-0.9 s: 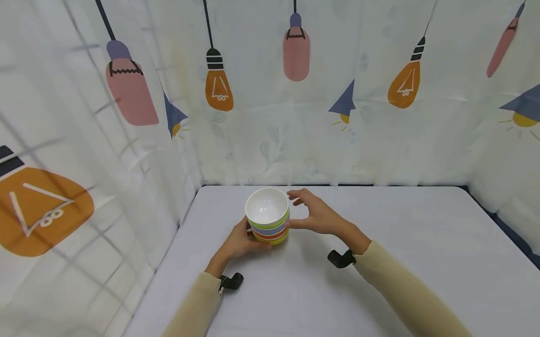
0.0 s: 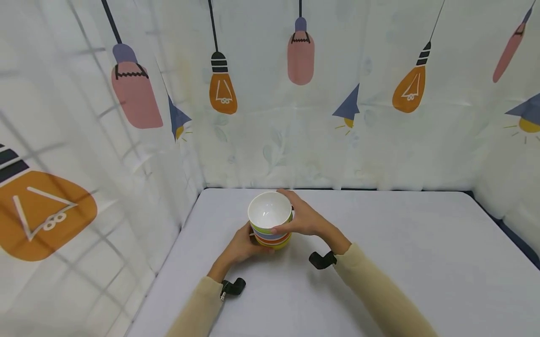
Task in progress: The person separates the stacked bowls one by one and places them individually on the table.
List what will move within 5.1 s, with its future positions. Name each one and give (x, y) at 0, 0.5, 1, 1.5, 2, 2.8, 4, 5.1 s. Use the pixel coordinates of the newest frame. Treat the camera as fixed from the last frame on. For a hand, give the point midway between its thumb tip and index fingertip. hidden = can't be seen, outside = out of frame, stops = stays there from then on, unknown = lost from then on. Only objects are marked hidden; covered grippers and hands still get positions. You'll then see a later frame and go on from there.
cream white bowl: (270, 211) (270, 211) (270, 211) (271, 209) (277, 203) (309, 187) (359, 186) (380, 201)
right hand: (264, 212) (264, 212) (264, 212) (265, 211) (272, 205) (303, 190) (355, 187) (376, 202)

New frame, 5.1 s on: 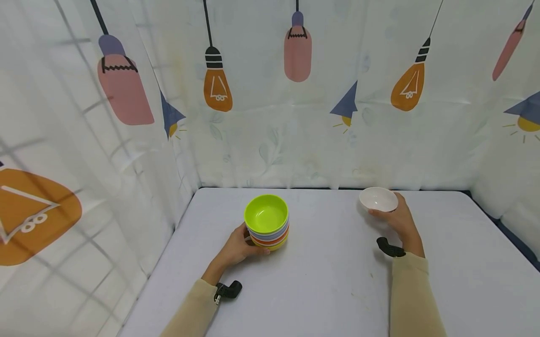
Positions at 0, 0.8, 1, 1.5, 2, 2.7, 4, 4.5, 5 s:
cream white bowl: (378, 200) (382, 200) (384, 199) (392, 199) (397, 199) stops
right hand: (374, 202) (379, 202) (382, 201) (389, 201) (394, 201) (395, 201) (384, 175) (316, 195) (273, 219)

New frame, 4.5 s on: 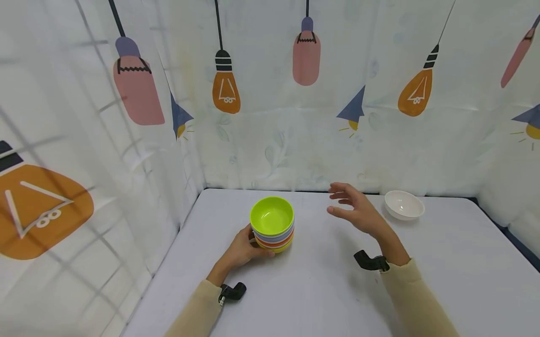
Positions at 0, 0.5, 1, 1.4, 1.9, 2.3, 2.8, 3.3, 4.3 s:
lime green bowl: (272, 216) (272, 216) (271, 216) (272, 216) (272, 216) (272, 216) (272, 216) (279, 207) (300, 194)
right hand: (322, 199) (279, 221) (264, 219) (263, 218) (263, 219) (263, 219) (263, 218) (273, 209) (293, 196)

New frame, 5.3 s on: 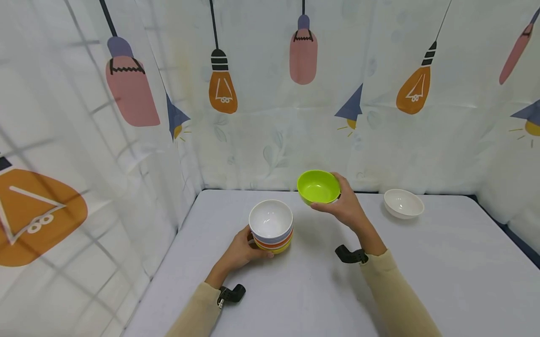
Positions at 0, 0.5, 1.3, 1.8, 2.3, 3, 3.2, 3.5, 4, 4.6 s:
lime green bowl: (318, 187) (333, 185) (352, 191) (355, 197) (356, 201) stops
right hand: (312, 188) (328, 185) (347, 191) (349, 199) (352, 203) (354, 204) (354, 204) (355, 204) (358, 198) (342, 187)

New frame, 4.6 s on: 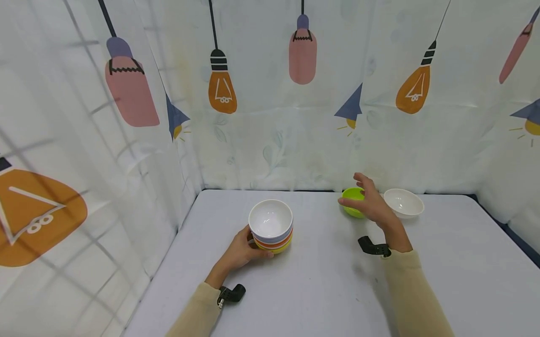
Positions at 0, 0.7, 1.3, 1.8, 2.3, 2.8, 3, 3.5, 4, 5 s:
white bowl: (271, 219) (271, 219) (271, 219) (270, 219) (271, 219) (271, 219) (271, 219) (271, 218) (272, 215) (279, 206)
right hand: (341, 186) (300, 205) (279, 219) (272, 220) (267, 222) (265, 222) (265, 223) (265, 221) (267, 217) (274, 209)

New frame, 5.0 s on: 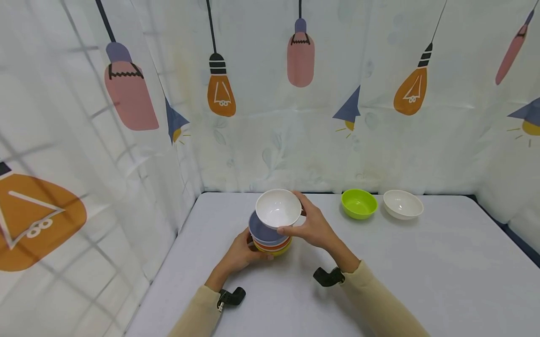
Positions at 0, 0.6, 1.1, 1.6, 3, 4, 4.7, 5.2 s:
white bowl: (278, 209) (284, 203) (295, 196) (305, 194) (316, 205) stops
right hand: (274, 211) (279, 206) (290, 199) (299, 196) (310, 208) (313, 206) (315, 205) (320, 206)

